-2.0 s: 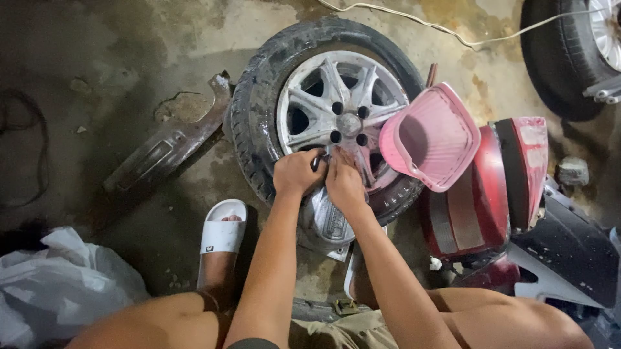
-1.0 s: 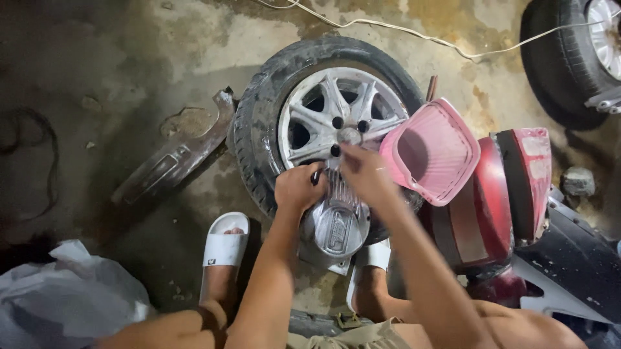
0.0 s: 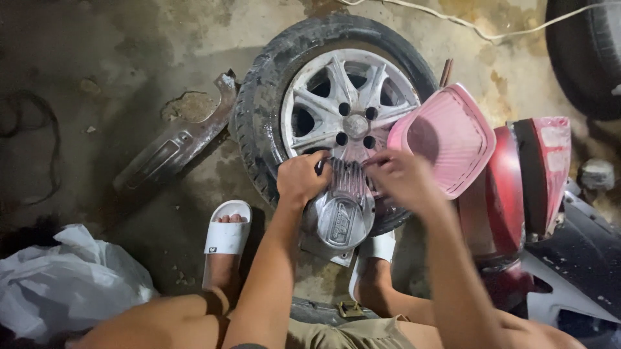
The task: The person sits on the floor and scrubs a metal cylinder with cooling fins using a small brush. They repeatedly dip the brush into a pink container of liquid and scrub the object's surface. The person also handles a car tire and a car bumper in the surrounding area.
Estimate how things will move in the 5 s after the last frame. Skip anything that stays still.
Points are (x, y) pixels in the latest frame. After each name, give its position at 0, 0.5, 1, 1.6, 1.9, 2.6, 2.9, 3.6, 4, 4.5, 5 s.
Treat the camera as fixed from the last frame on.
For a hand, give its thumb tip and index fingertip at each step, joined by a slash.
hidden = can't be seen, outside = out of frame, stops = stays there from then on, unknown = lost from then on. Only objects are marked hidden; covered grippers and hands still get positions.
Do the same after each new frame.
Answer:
small reddish-brown scrubbing pad (brush): (372, 176) (348, 191) (348, 186) (350, 187) (344, 181) (345, 182) (352, 180) (354, 179) (354, 173) (356, 178) hidden
right hand: (370, 170)/(369, 162) (343, 182)/(350, 181) (348, 163)/(353, 165) (345, 169)/(350, 165) (346, 161)/(347, 159) (346, 166)/(348, 162) (347, 164)/(350, 163) (352, 158)/(356, 155) (349, 152)/(351, 150) (348, 155)/(354, 151) (338, 141)/(342, 150)

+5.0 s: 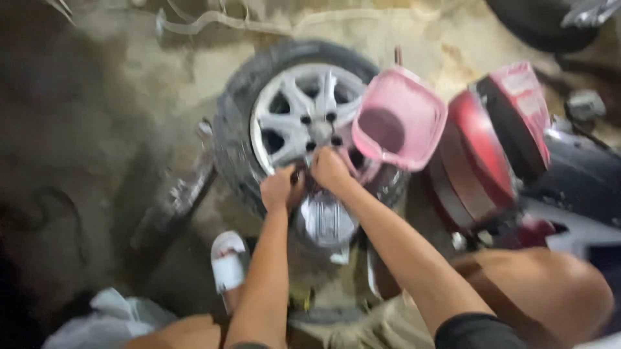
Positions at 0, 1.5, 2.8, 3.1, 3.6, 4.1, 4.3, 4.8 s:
small reddish-brown scrubbing pad (brush): hidden (392, 114) (331, 197) (332, 199) (327, 199) stops
left hand: (302, 173)/(299, 173) (305, 192)/(296, 171) (305, 188)/(293, 179) (305, 188)/(292, 182) stops
right hand: (314, 155)/(320, 163) (378, 113)/(373, 107) (320, 191)/(318, 181) (322, 192)/(320, 188) (320, 189)/(316, 184) (320, 189)/(323, 184) (315, 187)/(325, 185) (320, 182)/(322, 184)

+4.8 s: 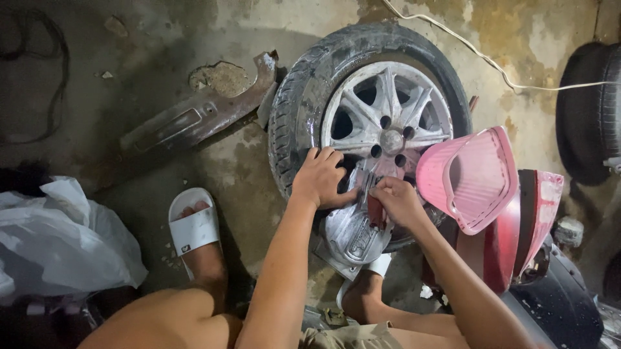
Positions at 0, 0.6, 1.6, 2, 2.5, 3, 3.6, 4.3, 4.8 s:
silver finned metal engine cover: (358, 221) (357, 223) (376, 219) (368, 222) (368, 227) (372, 234) (432, 255) (522, 286) (587, 296)
small reddish-brown scrubbing pad (brush): (376, 207) (366, 203) (440, 181) (522, 205) (542, 187) (558, 241) outside (611, 288) (613, 286)
left hand: (357, 189)/(339, 178) (358, 189)/(339, 178) (368, 192)/(351, 178) (361, 194)/(360, 170) (367, 234)/(335, 192) (384, 247)/(358, 209) (463, 258)/(430, 205) (601, 245)/(543, 247) outside/(569, 271)
right hand: (375, 192)/(374, 194) (372, 179)/(377, 182) (438, 156)/(445, 153) (530, 184)/(525, 181) (579, 167)/(560, 158) (573, 232)/(555, 220) outside outside outside

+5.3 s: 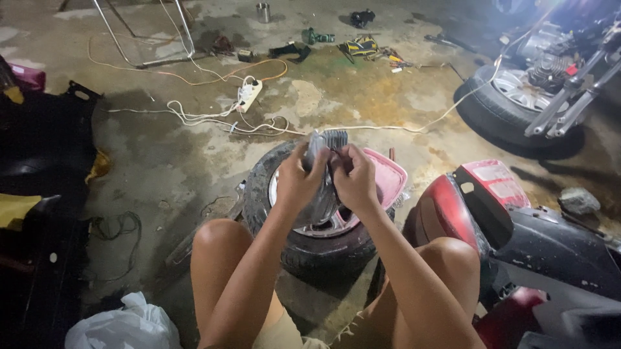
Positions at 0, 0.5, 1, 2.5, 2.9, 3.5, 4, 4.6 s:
silver finned metal engine cover: (322, 179) (319, 188) (324, 198) (331, 193) (332, 201) (336, 209) (324, 176) (321, 171)
small reddish-brown scrubbing pad (brush): (336, 167) (333, 160) (345, 159) (345, 164) (348, 154) (369, 146) (349, 168) (333, 182)
left hand: (329, 150)/(316, 146) (324, 162)/(317, 151) (339, 178)/(333, 166) (331, 157)/(335, 159) (341, 173)/(337, 170) (353, 208)/(347, 204) (306, 146)/(315, 147) (299, 140)/(313, 147)
right hand: (336, 156)/(334, 160) (331, 149)/(330, 147) (337, 139)/(338, 143) (344, 158)/(342, 150) (348, 135)/(347, 140) (378, 125)/(374, 130) (347, 142)/(343, 150) (326, 159)/(327, 163)

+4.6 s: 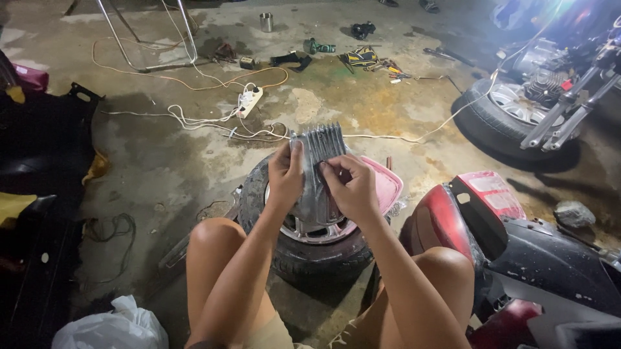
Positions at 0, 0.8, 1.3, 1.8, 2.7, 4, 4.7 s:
silver finned metal engine cover: (317, 177) (328, 206) (333, 204) (336, 192) (317, 183) (327, 202) (313, 182)
small reddish-brown scrubbing pad (brush): (328, 188) (342, 170) (350, 168) (357, 161) (330, 191) (350, 166) (331, 191)
left hand: (296, 146)/(310, 153) (332, 172)/(335, 171) (352, 202)/(344, 182) (342, 201)/(339, 183) (297, 149)/(309, 158) (341, 188)/(334, 174) (307, 143)/(301, 138)
right hand: (322, 165)/(322, 169) (342, 148)/(341, 150) (344, 151)/(346, 150) (360, 141)/(359, 142) (326, 170)/(323, 169) (346, 145)/(348, 142) (326, 172)/(325, 169)

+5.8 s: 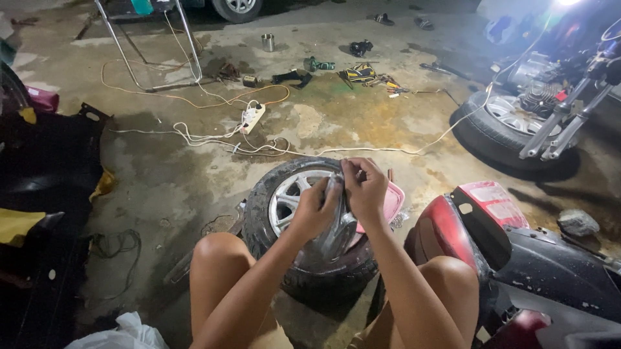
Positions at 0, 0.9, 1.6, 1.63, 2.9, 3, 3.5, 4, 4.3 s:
silver finned metal engine cover: (332, 225) (317, 201) (332, 219) (332, 219) (326, 204) (323, 199) (329, 211) (330, 222) (336, 231)
small reddish-brown scrubbing pad (brush): (345, 184) (331, 198) (350, 182) (350, 183) (341, 188) (341, 195) (342, 187) (349, 182) (366, 170)
left hand: (337, 192)/(341, 190) (306, 161)/(312, 160) (345, 203)/(343, 192) (345, 205)/(342, 194) (319, 172)/(318, 169) (310, 169)/(317, 174) (325, 178)/(331, 181) (350, 216)/(344, 200) (348, 222)/(340, 217)
right hand: (343, 160)/(342, 165) (337, 186)/(328, 180) (345, 162)/(345, 166) (345, 163)/(345, 167) (338, 166)/(336, 168) (335, 170)/(332, 172) (343, 167)/(341, 172) (344, 162)/(344, 169) (362, 152)/(360, 158)

